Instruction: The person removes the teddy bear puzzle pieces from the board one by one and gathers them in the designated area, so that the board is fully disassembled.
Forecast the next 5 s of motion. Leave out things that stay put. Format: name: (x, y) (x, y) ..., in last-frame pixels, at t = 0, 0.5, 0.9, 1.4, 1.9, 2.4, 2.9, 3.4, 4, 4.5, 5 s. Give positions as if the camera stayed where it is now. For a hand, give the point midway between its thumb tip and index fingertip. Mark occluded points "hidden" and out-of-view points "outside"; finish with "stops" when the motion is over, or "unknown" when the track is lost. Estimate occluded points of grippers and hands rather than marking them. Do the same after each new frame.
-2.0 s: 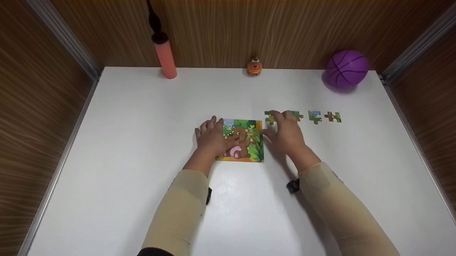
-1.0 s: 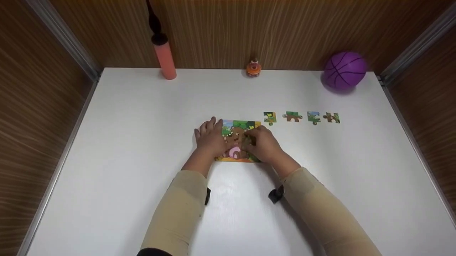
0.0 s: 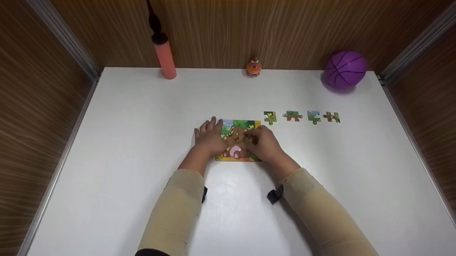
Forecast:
brown bear-face puzzle piece: (239, 137) (240, 136) (241, 135) (243, 137) (254, 137) (271, 137) stops
right hand: (248, 137) (248, 137) (251, 138) (253, 137) (264, 136) (281, 136) (283, 136) (283, 135) (283, 135) (282, 134) (273, 132)

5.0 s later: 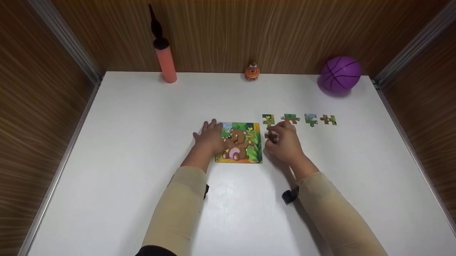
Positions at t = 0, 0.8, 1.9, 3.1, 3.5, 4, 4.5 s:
yellow and brown bear-paw puzzle piece: (227, 142) (227, 142) (228, 141) (238, 140) (256, 140) (274, 140) (287, 140)
right hand: (271, 134) (240, 141) (240, 140) (250, 138) (267, 138) (287, 138) (300, 138)

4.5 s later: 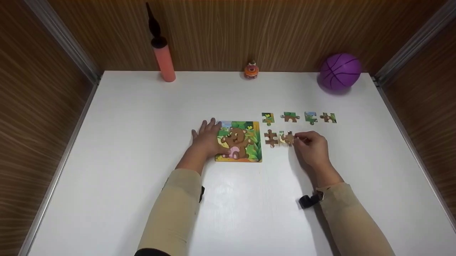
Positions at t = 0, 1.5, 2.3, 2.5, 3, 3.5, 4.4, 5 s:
right hand: (300, 136) (306, 135) (296, 135) (291, 136) (275, 141) (262, 148) stops

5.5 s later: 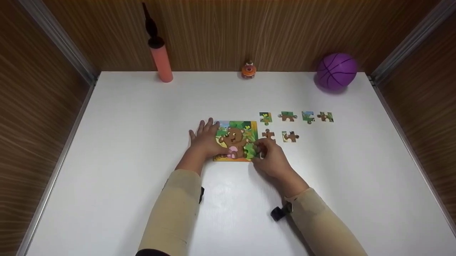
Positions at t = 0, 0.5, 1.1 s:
green leaf puzzle piece: (250, 149) (253, 149) (269, 146)
right hand: (257, 151) (261, 149) (277, 146)

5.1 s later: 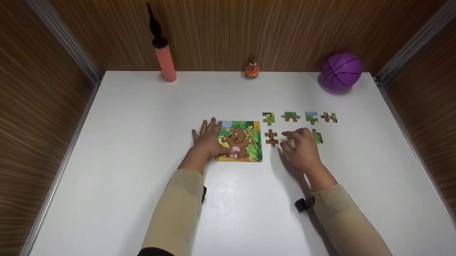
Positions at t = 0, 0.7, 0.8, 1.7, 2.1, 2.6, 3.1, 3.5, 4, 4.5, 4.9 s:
pink and brown bear-belly puzzle piece: (239, 151) (239, 151) (239, 151) (239, 151) (239, 151) (239, 151) (238, 151) (239, 150) (248, 148) (263, 145) (283, 142)
right hand: (286, 137) (261, 145) (257, 146) (245, 148) (246, 149) (246, 149) (246, 149) (246, 149) (257, 146) (271, 142) (292, 140)

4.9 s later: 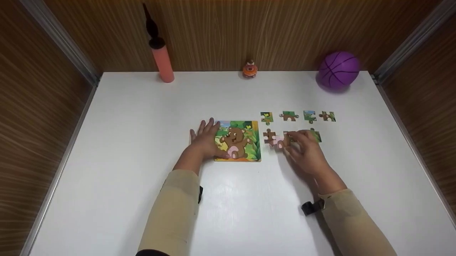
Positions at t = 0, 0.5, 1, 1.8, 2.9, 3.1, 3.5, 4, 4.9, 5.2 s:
pink and brown bear-belly puzzle piece: (281, 142) (311, 138) (330, 136) stops
right hand: (291, 139) (319, 135) (337, 132) (341, 130) (333, 127) (323, 127) (308, 129) (286, 132) (243, 147) (238, 147)

